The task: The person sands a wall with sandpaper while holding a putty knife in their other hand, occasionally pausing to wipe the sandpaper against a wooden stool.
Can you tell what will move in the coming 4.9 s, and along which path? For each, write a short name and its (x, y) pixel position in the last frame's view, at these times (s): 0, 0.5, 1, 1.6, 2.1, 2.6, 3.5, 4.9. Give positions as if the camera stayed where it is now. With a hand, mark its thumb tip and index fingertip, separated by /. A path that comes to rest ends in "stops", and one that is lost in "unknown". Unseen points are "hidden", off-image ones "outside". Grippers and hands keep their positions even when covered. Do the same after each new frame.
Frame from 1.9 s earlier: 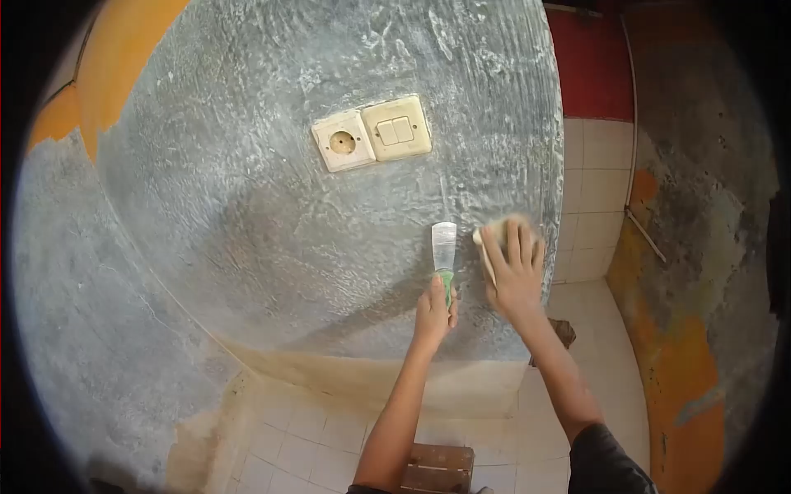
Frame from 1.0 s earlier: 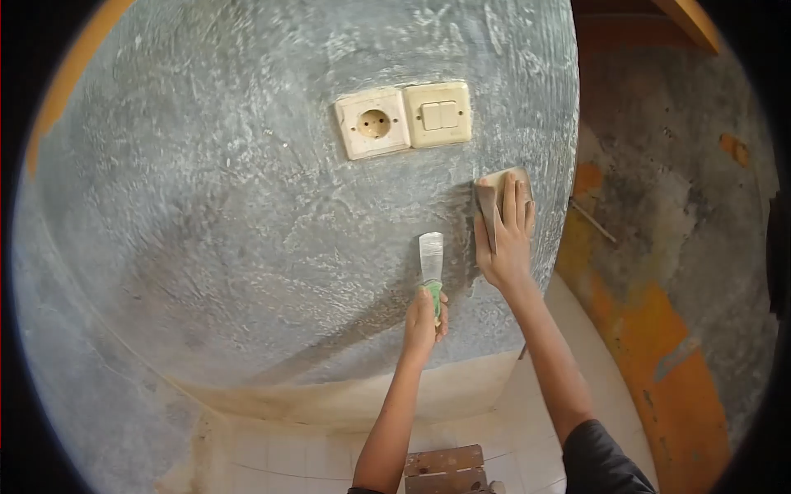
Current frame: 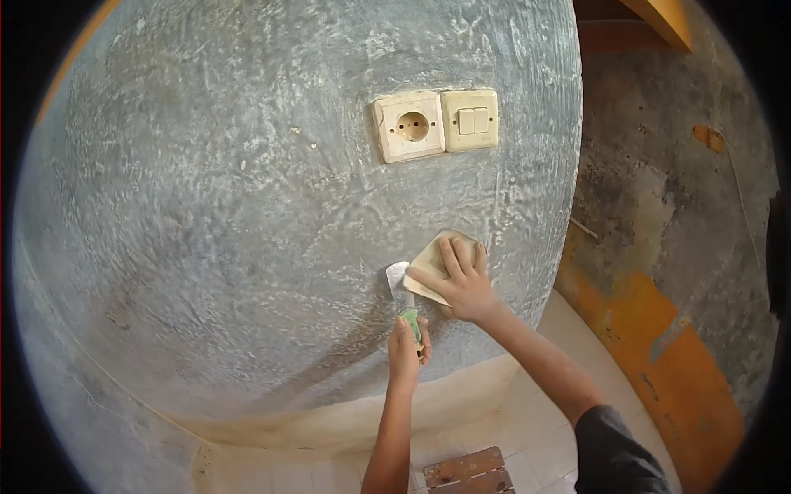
putty knife with green handle: (404, 304) (408, 303) (441, 308) (428, 306) (409, 305) (418, 314) (468, 455) (459, 447)
folded sandpaper sheet: (439, 266) (520, 226) (544, 253) (540, 228) (494, 232) (469, 275) (491, 447) (510, 432)
wooden stool: (468, 474) (468, 474) (468, 474) (468, 474) (468, 474) (468, 474) (468, 474) (484, 445)
left hand: (399, 319)/(424, 323) (402, 316)/(428, 323) (435, 320)/(454, 325) (424, 317)/(443, 320) (405, 320)/(425, 320) (416, 328)/(431, 327) (481, 460)/(474, 464) (466, 452)/(463, 449)
right hand: (437, 291)/(421, 264) (499, 251)/(502, 219) (511, 277)/(521, 246) (512, 241)/(526, 209) (491, 254)/(480, 223) (486, 287)/(464, 264) (489, 446)/(484, 448) (512, 426)/(514, 424)

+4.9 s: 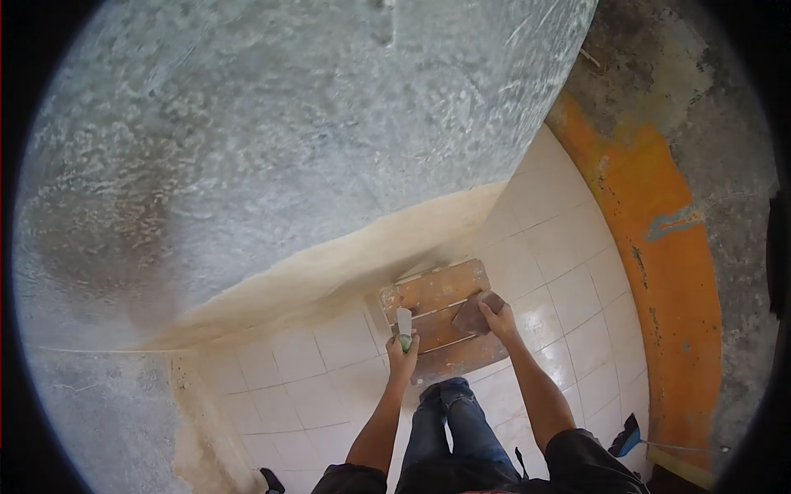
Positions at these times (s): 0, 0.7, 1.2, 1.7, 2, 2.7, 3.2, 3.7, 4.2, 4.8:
putty knife with green handle: (405, 330) (423, 311) (399, 269) (162, 225) (93, 240) (60, 164) (51, 220) (40, 265) (44, 283) (55, 266)
folded sandpaper sheet: (477, 312) (491, 281) (545, 109) hidden hidden hidden hidden hidden hidden (81, 240)
wooden stool: (442, 321) (457, 306) stops
left hand: (416, 338)/(412, 333) (433, 319)/(423, 318) (419, 286)/(430, 291) (144, 257)/(200, 241) (87, 270)/(117, 237) (41, 204)/(83, 166) (45, 247)/(69, 243) (37, 293)/(54, 282) (42, 304)/(56, 305) (49, 285)/(69, 292)
right hand: (481, 304)/(483, 298) (490, 282)/(492, 277) (515, 139)/(534, 82) unknown

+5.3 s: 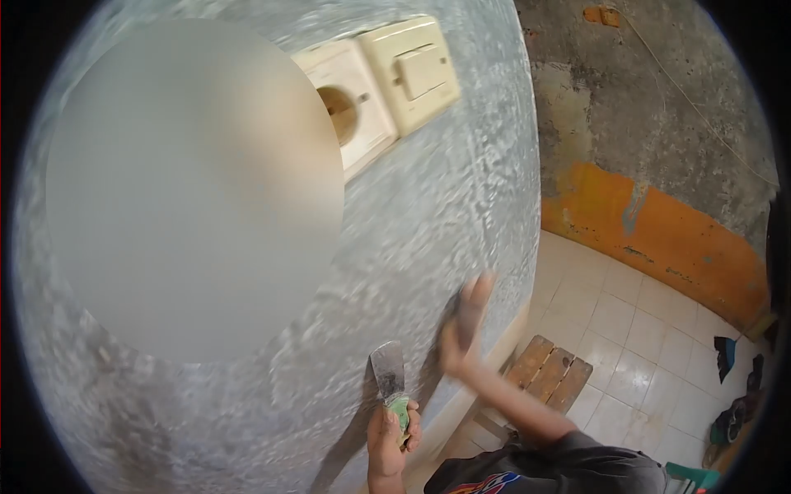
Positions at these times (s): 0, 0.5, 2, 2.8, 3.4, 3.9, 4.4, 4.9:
putty knife with green handle: (393, 390) (449, 335) hidden (435, 347) (344, 402) (384, 398) stops
folded sandpaper sheet: (472, 309) (529, 264) (532, 290) (511, 241) (406, 305) (427, 272) (390, 342) (466, 264)
left hand: (387, 410)/(411, 405) (446, 353)/(462, 352) unknown
right hand: (448, 316)/(474, 283) (511, 269)/(529, 251) (507, 308)/(519, 299) (483, 256)/(506, 221) (395, 348)/(373, 313) (415, 308)/(394, 297) (399, 343)/(374, 345) (439, 282)/(450, 257)

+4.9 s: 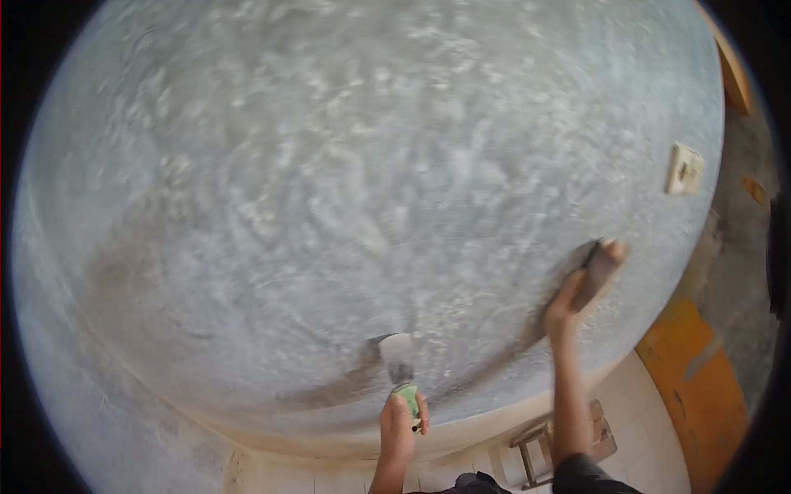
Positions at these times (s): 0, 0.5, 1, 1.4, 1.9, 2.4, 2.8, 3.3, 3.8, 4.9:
putty knife with green handle: (402, 379) (408, 374) (389, 385) (332, 379) (225, 374) (224, 378) (243, 383) (248, 384) (256, 389) (278, 392)
folded sandpaper sheet: (598, 270) (542, 352) (595, 200) (469, 158) (277, 224) (381, 343) (392, 392) (366, 423) (417, 415) (370, 414)
left hand: (392, 395)/(420, 400) (394, 393)/(429, 399) (381, 403)/(412, 405) (324, 400)/(359, 401) (217, 389)/(245, 394) (214, 390)/(240, 399) (230, 394)/(254, 405) (235, 394)/(257, 406) (242, 398)/(265, 411) (265, 403)/(287, 412)
right hand: (557, 279)/(588, 251) (513, 359)/(533, 333) (529, 248)/(541, 184) (453, 229)/(431, 157) (289, 246)/(255, 192) (351, 332)/(395, 329) (373, 377)/(410, 380) (369, 415)/(399, 415) (394, 405)/(425, 399) (358, 410)/(384, 394)

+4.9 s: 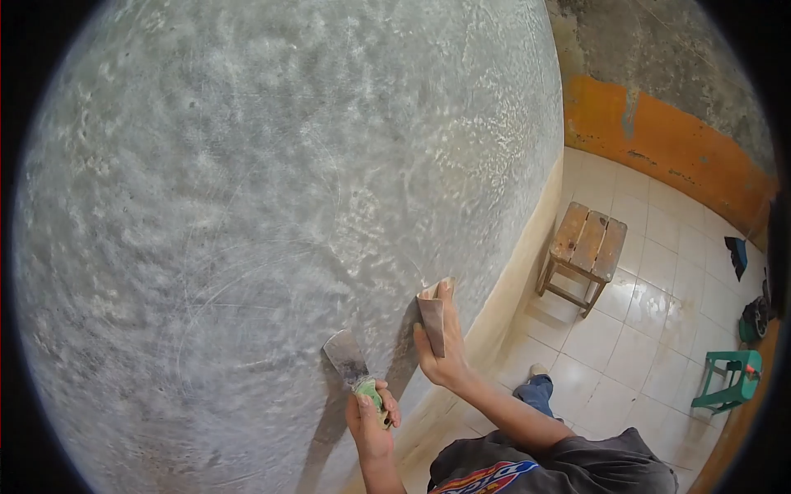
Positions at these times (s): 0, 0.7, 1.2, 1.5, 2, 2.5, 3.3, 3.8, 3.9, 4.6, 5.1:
putty knife with green handle: (357, 377) (387, 342) (342, 357) (323, 366) (334, 358) (275, 425) (270, 427) (251, 455) (246, 464) outside outside
folded sandpaper sheet: (434, 316) (472, 312) (420, 126) (315, 106) (338, 214) (140, 276) (101, 298) (217, 407) (143, 387) (130, 468) outside
left hand: (359, 395)/(380, 386) (389, 359)/(409, 353) (348, 377)/(373, 351) (326, 388)/(353, 359) (340, 374)/(362, 351) (277, 441)/(299, 419) (272, 444)/(290, 417) (257, 470)/(270, 448) (251, 478)/(261, 458) outside outside
right hand: (423, 325)/(427, 288) (462, 305)/(478, 290) (388, 192)/(380, 128) (304, 180)/(259, 124) (363, 236)/(318, 249) (180, 305)/(128, 298) (153, 311)/(97, 326) (241, 418)/(214, 417) (174, 403)/(145, 395) (161, 477)/(137, 486) outside

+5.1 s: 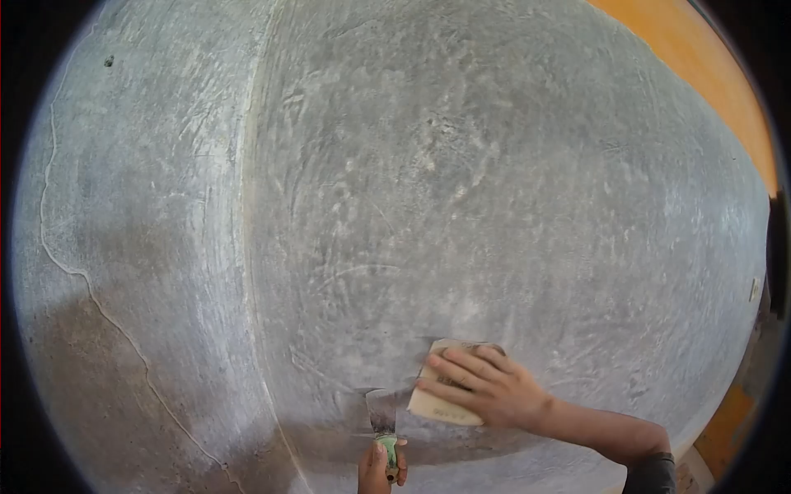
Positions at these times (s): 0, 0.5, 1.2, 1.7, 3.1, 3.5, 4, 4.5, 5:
putty knife with green handle: (384, 431) (318, 408) (320, 410) (323, 408) (496, 430) (559, 428) (574, 430) (617, 416) (648, 417)
folded sandpaper sheet: (455, 382) (417, 221) (396, 236) (349, 290) (587, 298) (616, 351) (681, 299) (697, 289) (700, 327)
left hand: (376, 442)/(404, 450) (311, 419)/(338, 423) (310, 417)/(336, 426) (317, 421)/(342, 429) (492, 439)/(512, 439) (557, 438)/(565, 450) (571, 438)/(579, 447) (619, 424)/(622, 437) (649, 424)/(653, 433)
right hand: (458, 402)/(419, 384) (407, 275)/(379, 218) (393, 281)/(360, 227) (364, 316)/(325, 270) (577, 322)/(579, 281) (611, 366)/(609, 347) (664, 316)/(669, 289) (689, 313)/(693, 286) (697, 336)/(700, 312)

